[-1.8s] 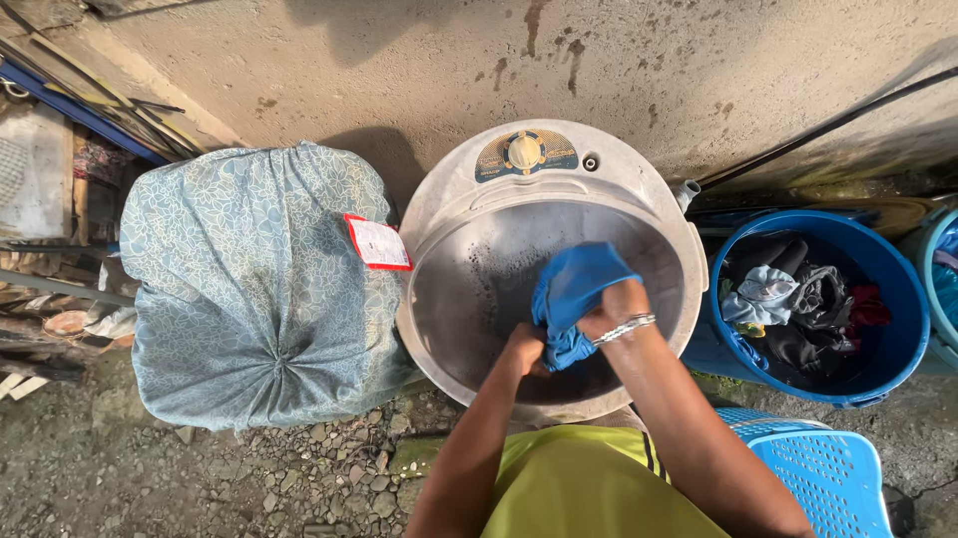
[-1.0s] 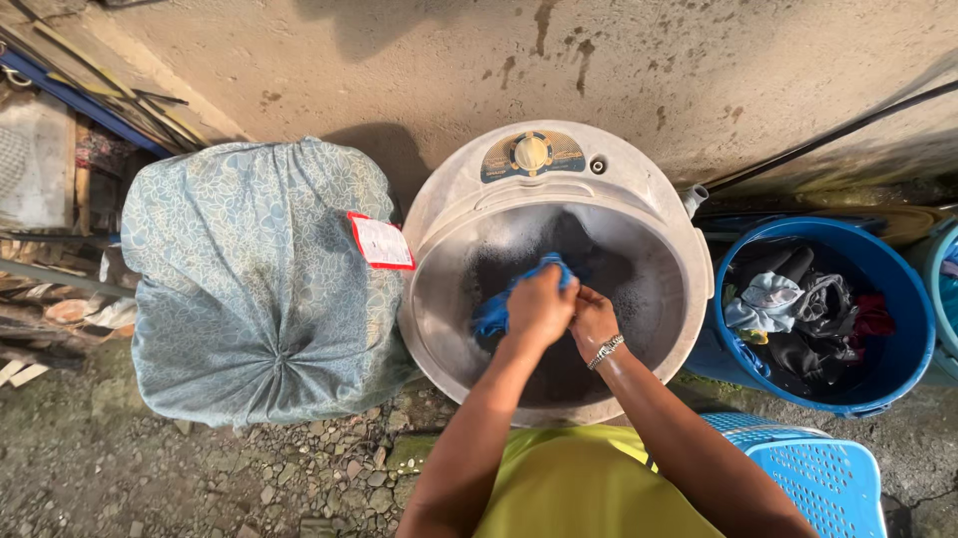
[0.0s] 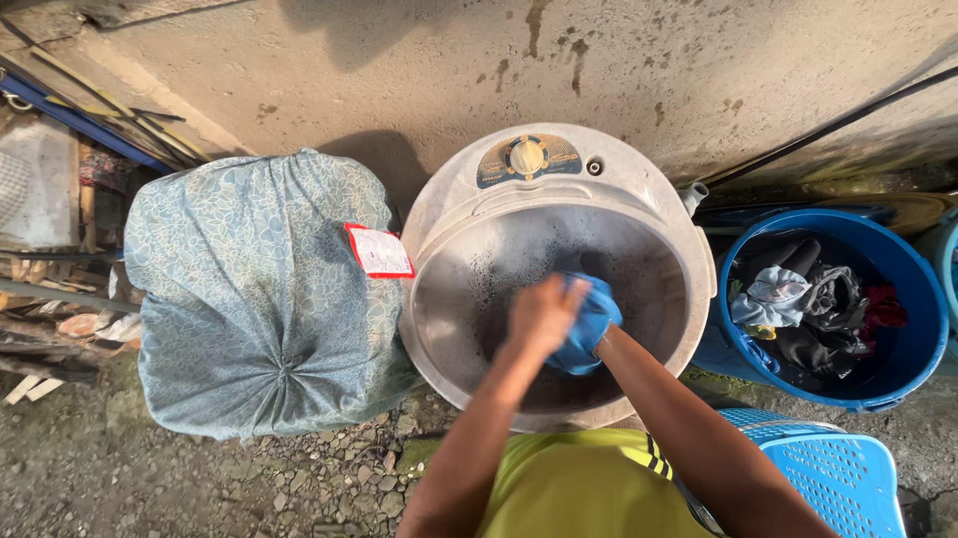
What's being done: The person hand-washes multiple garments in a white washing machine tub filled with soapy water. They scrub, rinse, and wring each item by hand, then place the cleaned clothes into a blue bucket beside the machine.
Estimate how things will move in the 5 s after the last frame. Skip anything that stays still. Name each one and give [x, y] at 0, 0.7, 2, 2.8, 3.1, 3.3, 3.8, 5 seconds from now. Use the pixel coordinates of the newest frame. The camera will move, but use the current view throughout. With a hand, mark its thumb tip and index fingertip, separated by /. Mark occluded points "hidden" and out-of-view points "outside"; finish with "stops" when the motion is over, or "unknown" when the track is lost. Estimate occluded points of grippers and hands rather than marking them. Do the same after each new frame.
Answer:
blue garment: [587, 321] [567, 293] [564, 302] [588, 305] [580, 293] [597, 309] [585, 288] [572, 282]
left hand: [586, 287]/[561, 301] [532, 334]/[519, 279] [531, 274]/[523, 272] [606, 326]/[591, 320] [650, 313]/[629, 303] [594, 291]/[587, 277] [549, 333]/[554, 311] [570, 266]/[566, 262]
right hand: [556, 291]/[558, 288] [570, 311]/[590, 286] [612, 271]/[601, 273] [593, 262]/[572, 278] [609, 295]/[576, 279] [587, 277]/[563, 281] [593, 288]/[617, 293] [609, 251]/[571, 265]

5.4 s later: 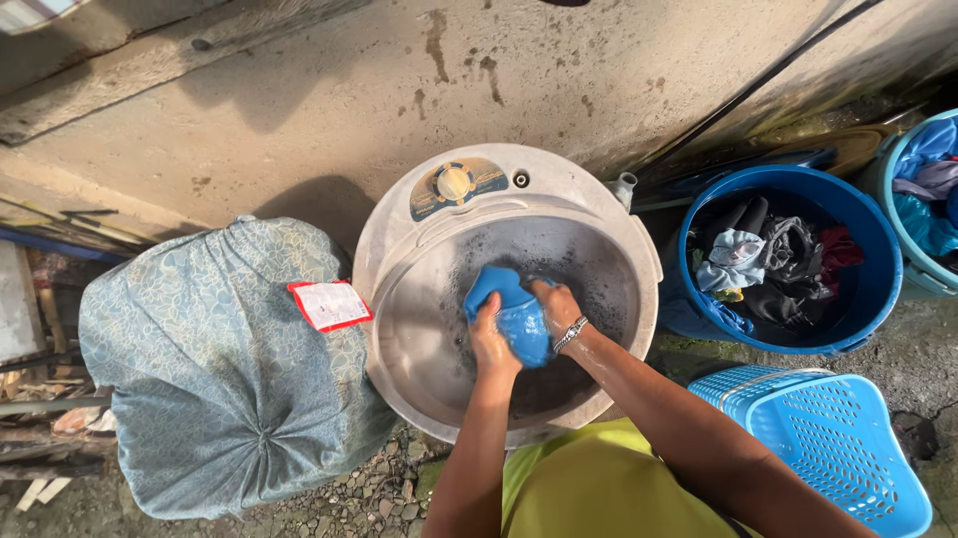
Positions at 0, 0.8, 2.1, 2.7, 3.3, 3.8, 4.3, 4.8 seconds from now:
blue garment: [513, 312] [788, 224] [792, 232] stops
small black garment: hidden hidden [533, 357] [512, 311] [489, 326] [500, 326] [522, 318] [524, 342]
left hand: [491, 299]/[503, 288] [716, 225]/[697, 202] [547, 361]/[536, 354] [471, 312]/[464, 297] [457, 311]/[460, 300] [420, 322]/[416, 313] [450, 330]/[436, 326] [500, 350]/[500, 338]
right hand: [536, 286]/[524, 293] [859, 236]/[801, 227] [565, 322]/[561, 314] [566, 296]/[564, 293] [491, 343]/[495, 310] [536, 299]/[551, 308] [561, 286]/[560, 278] [534, 354]/[549, 329]

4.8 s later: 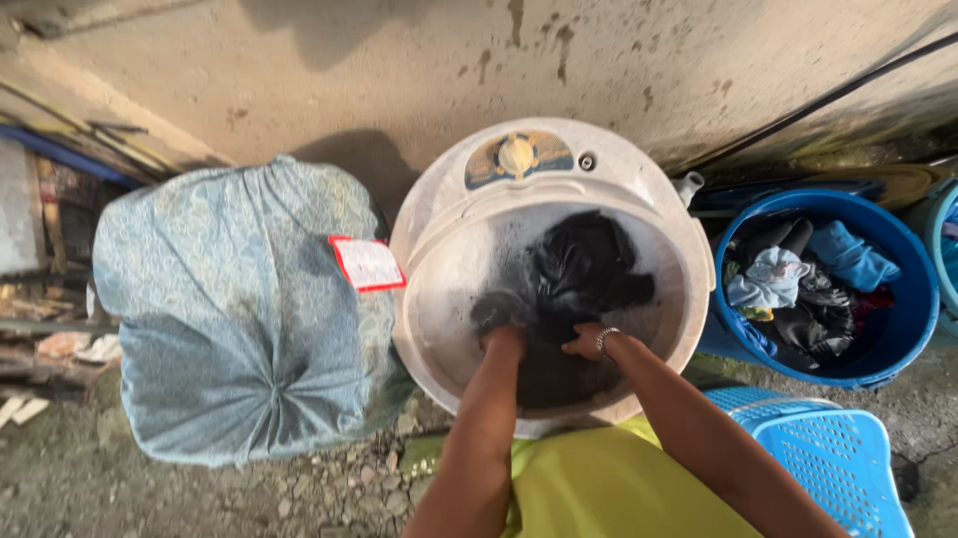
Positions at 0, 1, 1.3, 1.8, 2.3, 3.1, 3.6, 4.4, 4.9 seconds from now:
small black garment: [545, 332] [554, 303] [554, 320] [572, 322] [552, 303] [567, 327] [534, 294] [553, 299] [671, 269]
left hand: [520, 337]/[520, 324] [519, 280]/[510, 279] [535, 344]/[527, 321] [582, 341]/[580, 316] [531, 285]/[523, 269] [556, 324]/[558, 308] [506, 275]/[526, 268] [555, 283]/[559, 298] [702, 262]/[690, 263]
right hand: [555, 346]/[571, 323] [593, 276]/[582, 274] [577, 303]/[584, 302] [559, 289]/[546, 295] [572, 280]/[557, 283] [574, 300]/[552, 309] [562, 269]/[555, 265] [570, 283]/[556, 290] [677, 284]/[676, 267]

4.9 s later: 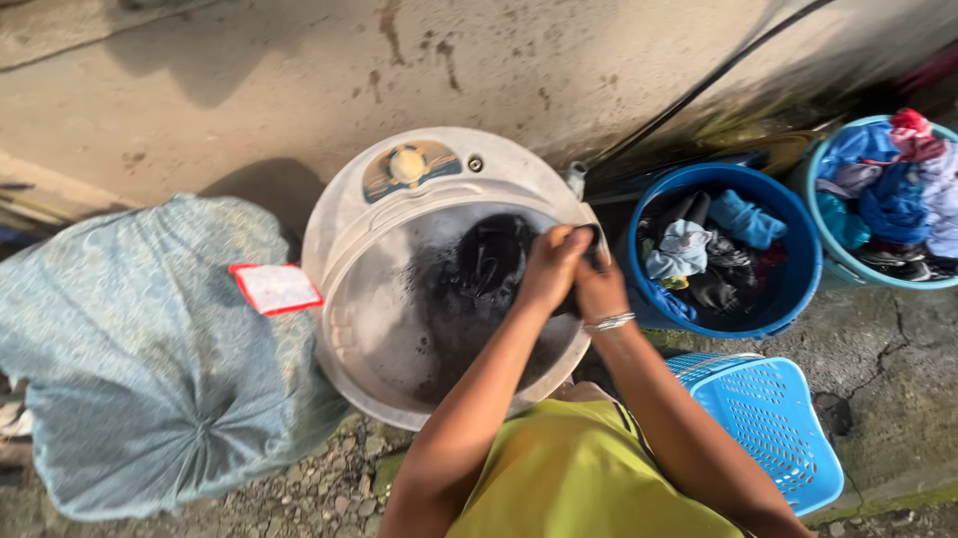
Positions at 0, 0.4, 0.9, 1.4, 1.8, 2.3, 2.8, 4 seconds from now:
small black garment: [590, 248] [763, 228] [707, 230] stops
larger black garment: [494, 257] [494, 257] [522, 252] [494, 268] [498, 303] [465, 290] [468, 275] [457, 312]
left hand: [583, 235]/[582, 238] [803, 206]/[776, 188] [514, 237]/[510, 238] [528, 324]/[518, 318] [490, 293]/[488, 291] [410, 302]/[393, 293] [449, 268]/[441, 263] [423, 267]/[455, 281]
right hand: [576, 259]/[577, 244] [803, 203]/[813, 203] [626, 234]/[616, 221] [533, 284]/[531, 275] [513, 274]/[502, 286] [521, 230]/[500, 237] [498, 290]/[495, 230] [475, 330]/[466, 311]

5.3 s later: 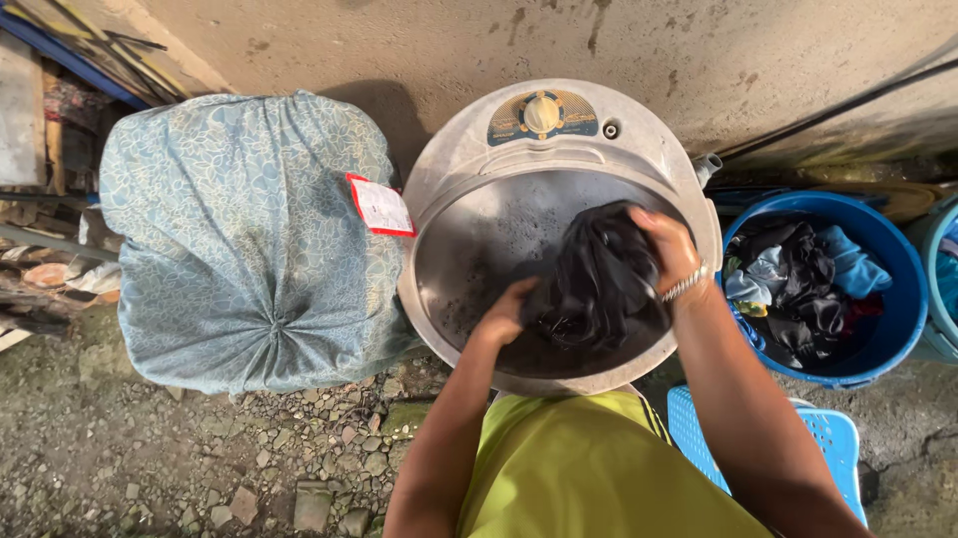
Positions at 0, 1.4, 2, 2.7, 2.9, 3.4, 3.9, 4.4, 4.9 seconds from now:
larger black garment: [599, 276] [578, 255] [587, 245] [571, 263] [572, 254] [568, 278] [545, 289] [558, 284] [552, 264]
left hand: [552, 304]/[549, 277] [519, 251]/[523, 254] [567, 266]/[544, 236] [541, 244]/[510, 204] [526, 257]/[512, 219] [568, 264]/[575, 256] [442, 284]/[444, 282] [543, 315]/[536, 296] [499, 250]/[504, 222]
right hand: [635, 209]/[612, 215] [608, 215]/[584, 225] [573, 301]/[574, 275] [585, 277]/[593, 259] [599, 247]/[622, 204] [574, 276]/[575, 272] [635, 243]/[618, 239] [571, 314]/[576, 280] [597, 248]/[608, 236]

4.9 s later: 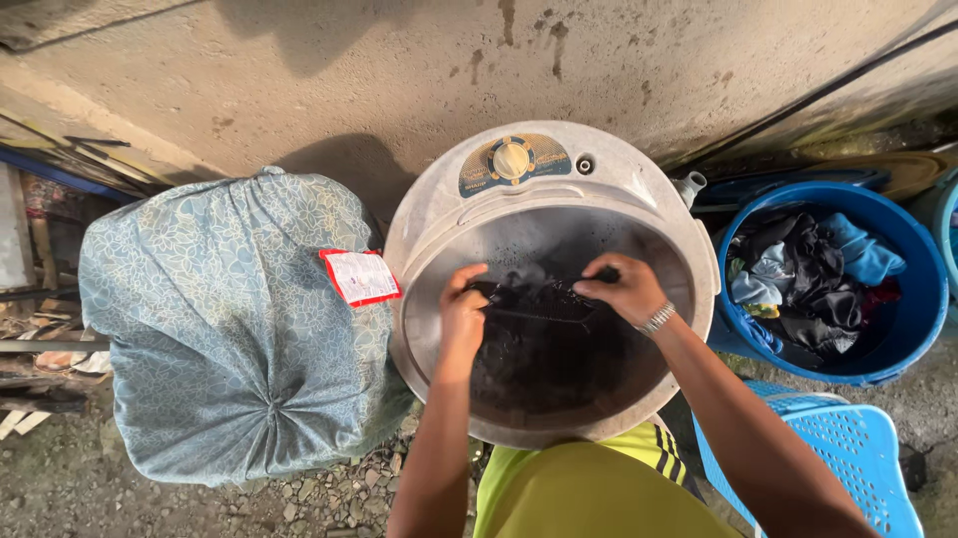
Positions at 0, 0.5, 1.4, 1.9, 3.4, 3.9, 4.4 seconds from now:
larger black garment: [536, 311] [588, 303] [552, 306] [546, 344] [554, 320] stops
left hand: [481, 300]/[483, 271] [557, 347]/[552, 327] [519, 280]/[491, 267] [528, 387]/[532, 345] [530, 302]/[522, 285] [556, 318]/[511, 276] [549, 304]/[551, 299]
right hand: [580, 291]/[590, 277] [614, 247]/[625, 235] [601, 272]/[604, 269] [568, 363]/[572, 343] [605, 290]/[554, 305] [592, 297]/[571, 296] [574, 305]/[567, 309]

